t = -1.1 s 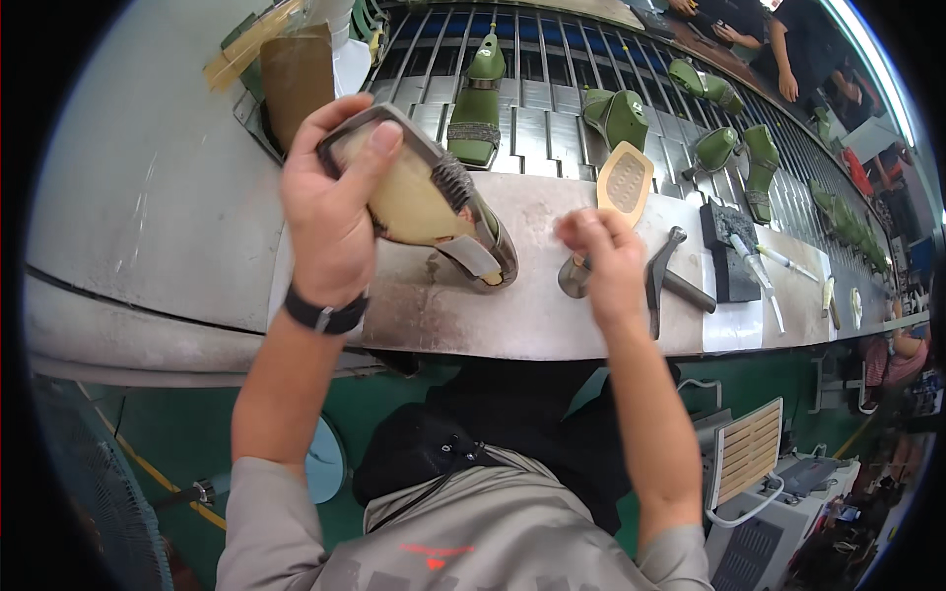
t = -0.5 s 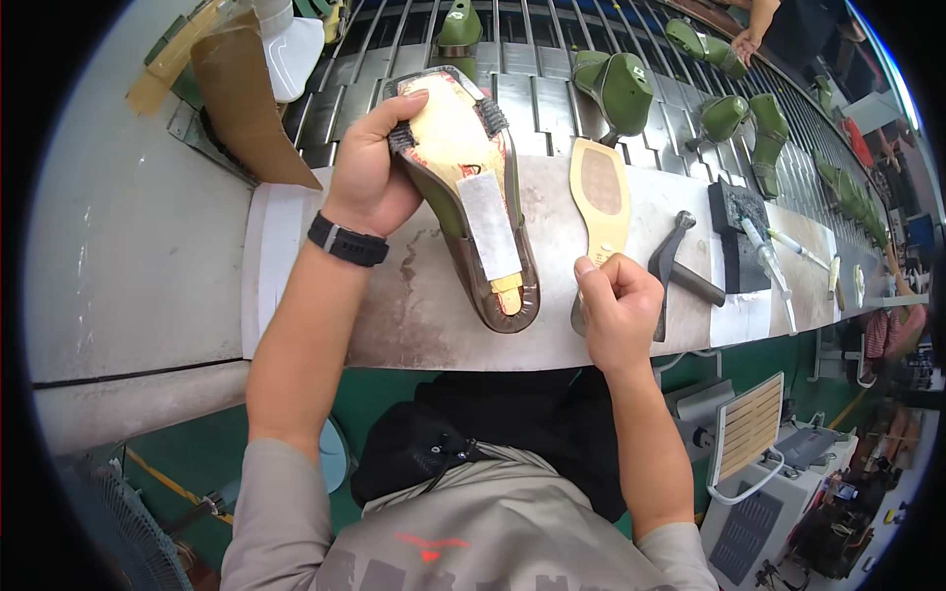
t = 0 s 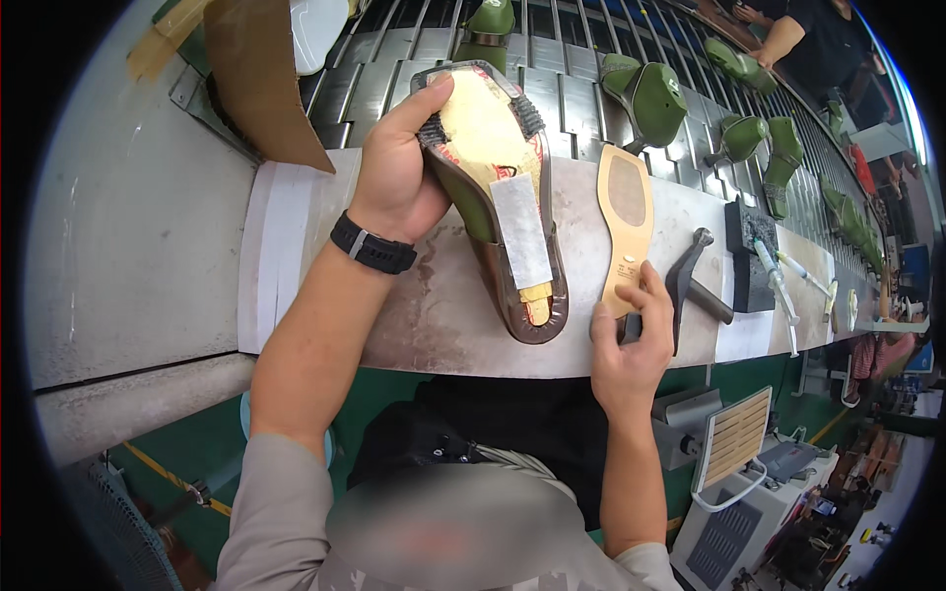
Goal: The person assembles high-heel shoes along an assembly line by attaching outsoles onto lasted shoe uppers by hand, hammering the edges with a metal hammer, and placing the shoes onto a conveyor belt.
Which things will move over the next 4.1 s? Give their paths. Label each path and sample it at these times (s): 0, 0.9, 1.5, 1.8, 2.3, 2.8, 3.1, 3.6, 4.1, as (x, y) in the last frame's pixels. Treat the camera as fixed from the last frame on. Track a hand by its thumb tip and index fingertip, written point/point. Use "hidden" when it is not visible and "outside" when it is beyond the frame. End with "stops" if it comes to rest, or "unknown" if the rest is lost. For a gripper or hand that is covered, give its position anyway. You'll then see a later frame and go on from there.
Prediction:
high-heel shoe on green last: (498, 195) (627, 325) (620, 327) (624, 326) (595, 326) (614, 334) (624, 293) (568, 420) (546, 402)
tan outsole: (627, 229) (600, 442) (627, 418) (630, 417) (677, 350) (707, 316) (688, 370) (566, 491) (515, 478)
left hand: (442, 70)/(497, 73) (654, 303)/(665, 179) (619, 498)/(688, 287) (616, 502)/(694, 301) (645, 153)/(712, 187) (715, 230)/(715, 155) (692, 378)/(696, 210) (578, 504)/(575, 415) (537, 402)/(467, 365)
right hand: (613, 305)/(624, 293) (599, 455)/(569, 437) (626, 448)/(573, 433) (634, 451)/(582, 434) (696, 354)/(630, 336) (725, 318)/(664, 287) (695, 373)/(639, 365) (534, 494)/(539, 482) (479, 495)/(497, 474)

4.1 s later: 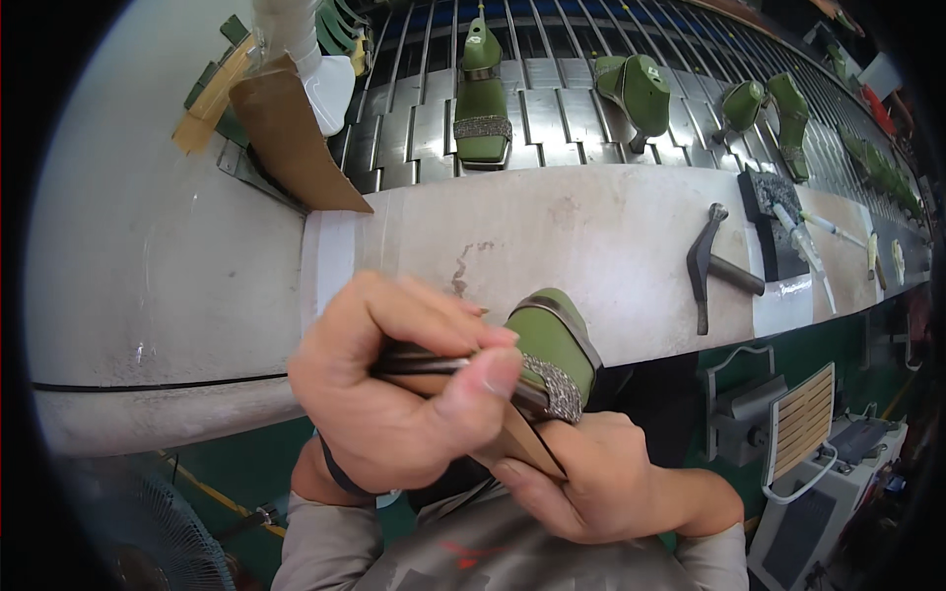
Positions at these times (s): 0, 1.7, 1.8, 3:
high-heel shoe on green last: (540, 366) (570, 317) (663, 322) (535, 282)
tan outsole: (517, 436) (525, 347) (669, 368) (540, 337)
left hand: (506, 349)/(455, 329) (658, 380)/(631, 253) (599, 282)/(618, 203) (469, 195)/(578, 236)
right hand: (500, 466)/(515, 445) (565, 400)/(584, 249) (604, 379)/(623, 238) (568, 307)/(565, 268)

